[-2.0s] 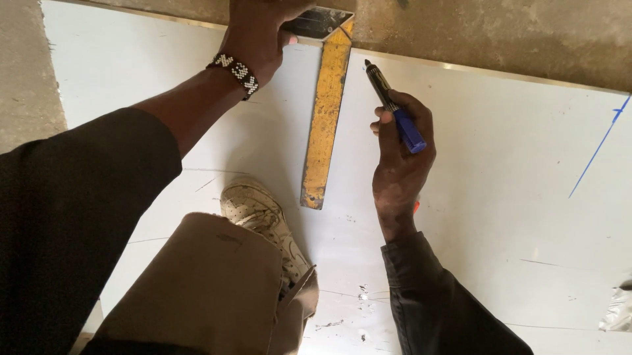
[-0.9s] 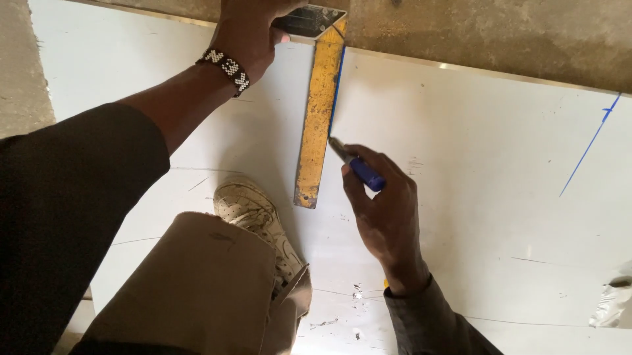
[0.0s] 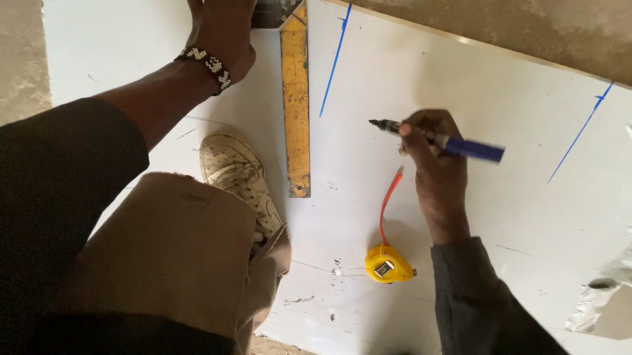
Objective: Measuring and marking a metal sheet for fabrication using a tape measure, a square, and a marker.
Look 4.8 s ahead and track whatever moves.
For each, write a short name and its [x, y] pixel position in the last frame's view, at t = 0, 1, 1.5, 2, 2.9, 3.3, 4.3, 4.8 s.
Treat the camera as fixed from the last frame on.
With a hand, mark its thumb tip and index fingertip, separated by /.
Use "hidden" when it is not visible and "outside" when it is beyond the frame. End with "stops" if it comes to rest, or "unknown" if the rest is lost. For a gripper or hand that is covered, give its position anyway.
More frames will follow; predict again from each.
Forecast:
yellow try square with dark handle: [295, 91] [289, 111] [262, 106] stops
blue marker pen: [437, 140] [419, 70] outside outside outside outside [544, 334] outside
yellow tape measure with red strap: [388, 265] [388, 265] [388, 265] [388, 265] [388, 265] [388, 265] [388, 265] [463, 350]
left hand: [233, 39]/[251, 19] [235, 77]/[246, 38] [374, 99]/[394, 90] [488, 165]/[497, 163] [483, 243]/[517, 192] [479, 240]/[518, 194] [455, 309]/[467, 244] outside/[467, 341]
right hand: [405, 124]/[408, 121] [377, 80]/[378, 76] [600, 153]/[596, 151] outside outside outside [531, 332]/[541, 332] outside

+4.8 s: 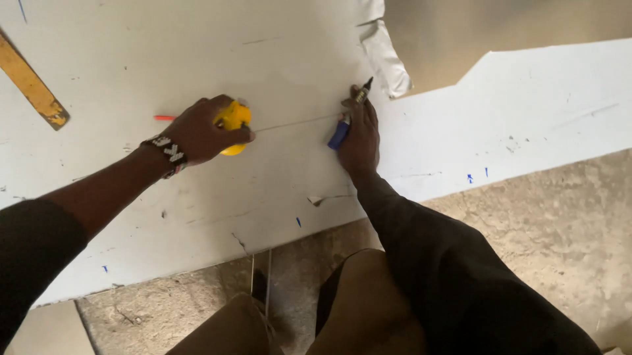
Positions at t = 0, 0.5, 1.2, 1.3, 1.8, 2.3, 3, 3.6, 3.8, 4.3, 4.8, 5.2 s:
blue marker pen: [351, 112] [438, 198] outside [586, 194] [596, 163] [590, 163] [540, 183] [530, 189] [541, 191] [515, 140] [492, 106] [478, 103]
yellow tape measure with red strap: [234, 126] [372, 210] [350, 264] [381, 239] [405, 203] [393, 216] [405, 218] [400, 215] [398, 214] [347, 145] [303, 3] outside
left hand: [250, 138]/[233, 115] [420, 199]/[386, 200] [407, 252]/[394, 267] [428, 233]/[416, 241] [463, 209]/[444, 211] [442, 209]/[424, 208] [440, 210]/[424, 204] [437, 212]/[420, 204] [438, 208]/[422, 213] [388, 117]/[385, 129] outside outside
right hand: [341, 114]/[343, 106] [423, 184]/[413, 181] [620, 182]/outside [583, 174]/[602, 189] [578, 156]/[603, 164] [569, 157]/[600, 159] [531, 183]/[532, 185] [521, 188]/[524, 189] [533, 186]/[535, 189] [505, 133]/[518, 133] [483, 102]/[490, 99] [472, 104]/[473, 90]

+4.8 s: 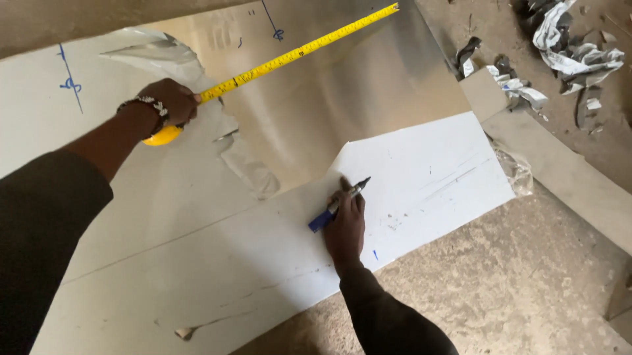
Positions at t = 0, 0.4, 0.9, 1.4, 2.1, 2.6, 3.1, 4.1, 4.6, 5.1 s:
yellow try square with dark handle: hidden hidden hidden hidden hidden hidden outside outside [90, 284] [355, 309]
blue marker pen: [339, 205] [336, 199] [334, 191] [335, 196] [335, 196] [335, 200] [326, 204] [360, 242] [386, 271] [381, 305]
yellow tape measure with red strap: [163, 132] [178, 47] [145, 32] [166, 35] [173, 42] [202, 57] [100, 197] [91, 265] stops
left hand: [194, 108]/[197, 117] [215, 20]/[206, 42] [187, 21]/[176, 37] [203, 16]/[194, 32] [202, 25]/[190, 36] [241, 14]/[226, 46] [107, 151]/[113, 130] outside unknown
right hand: [331, 203]/[334, 200] [333, 200]/[327, 189] [337, 191]/[328, 183] [336, 200]/[329, 188] [336, 198]/[328, 191] [336, 204]/[327, 192] [319, 213]/[319, 197] unknown

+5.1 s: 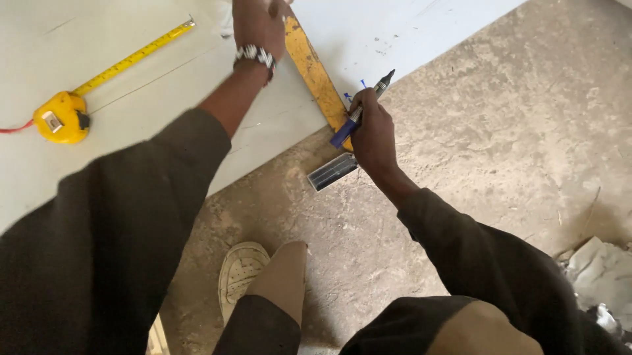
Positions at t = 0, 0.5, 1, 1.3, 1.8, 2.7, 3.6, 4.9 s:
yellow try square with dark handle: [320, 85] [349, 69] [340, 61] [335, 56] [336, 56] [334, 54] [248, 74] [209, 127]
blue marker pen: [362, 108] [433, 89] [476, 68] [466, 63] [434, 51] [380, 53] [397, 55] [237, 127]
left hand: outside [354, 145]/[356, 114] [360, 136]/[355, 106] [363, 129]/[356, 99] [358, 131]/[354, 100] [357, 130]/[352, 100] [285, 150]/[268, 128] [216, 198]/[207, 175]
right hand: [365, 127]/[355, 112] [449, 71]/[431, 69] [465, 48]/[450, 47] [446, 47]/[437, 50] [431, 44]/[424, 46] [375, 55]/[374, 50] [364, 52]/[371, 52] [210, 123]/[228, 112]

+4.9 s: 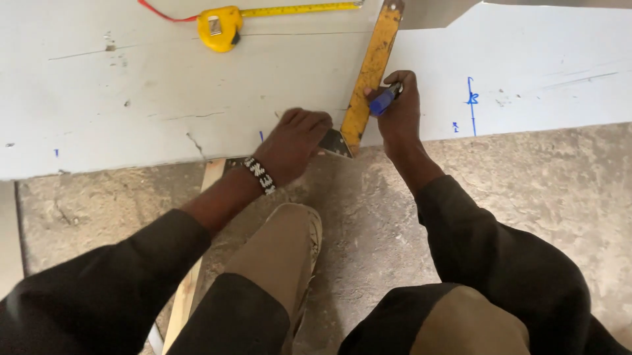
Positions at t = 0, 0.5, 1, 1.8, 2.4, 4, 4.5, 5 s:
yellow try square with dark handle: [367, 87] [279, 40] outside hidden hidden hidden hidden hidden
blue marker pen: [386, 99] [374, 88] [408, 70] [484, 117] [486, 119] hidden hidden [458, 130]
yellow tape measure with red strap: [219, 29] [222, 27] [253, 66] [293, 138] [291, 139] [160, 171] [162, 163] [164, 167]
left hand: [321, 150]/[327, 127] [218, 13]/[213, 2] [268, 65]/[273, 65] [316, 125]/[320, 130] [317, 127]/[320, 139] [172, 155]/[173, 159] [170, 152]/[171, 154] [195, 131]/[181, 141]
right hand: [368, 84]/[386, 83] [353, 70]/[366, 73] [398, 49]/[407, 53] [479, 118]/[495, 109] [477, 114]/[495, 111] unknown

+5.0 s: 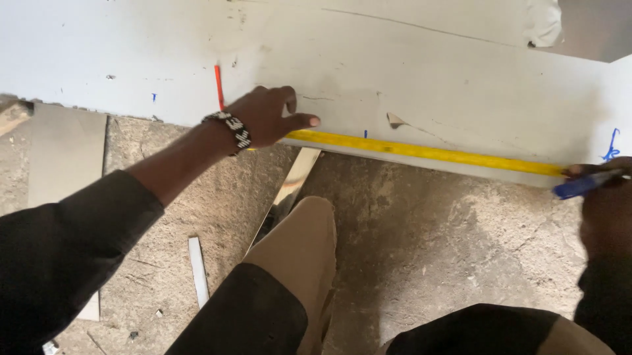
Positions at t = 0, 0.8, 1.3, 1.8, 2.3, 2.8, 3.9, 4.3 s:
yellow try square with dark handle: hidden outside [365, 115] [362, 98] [363, 99] [363, 99] [337, 100] [312, 100]
blue marker pen: [590, 182] [485, 122] [457, 132] [434, 156] [461, 126] [424, 108] [429, 106] [419, 99]
yellow tape measure with red strap: [255, 136] [252, 81] stops
left hand: [319, 117]/[292, 120] outside [304, 183]/[319, 162] [314, 172]/[320, 150] [318, 172]/[325, 148] [315, 174]/[329, 146] [303, 166]/[303, 134] [282, 163]/[278, 130]
right hand: [584, 166]/[593, 167] [457, 108]/[474, 106] [432, 117]/[450, 117] [414, 135]/[417, 130] [414, 122]/[432, 118] [405, 105]/[403, 86] [391, 108]/[386, 104] [381, 105]/[377, 106]

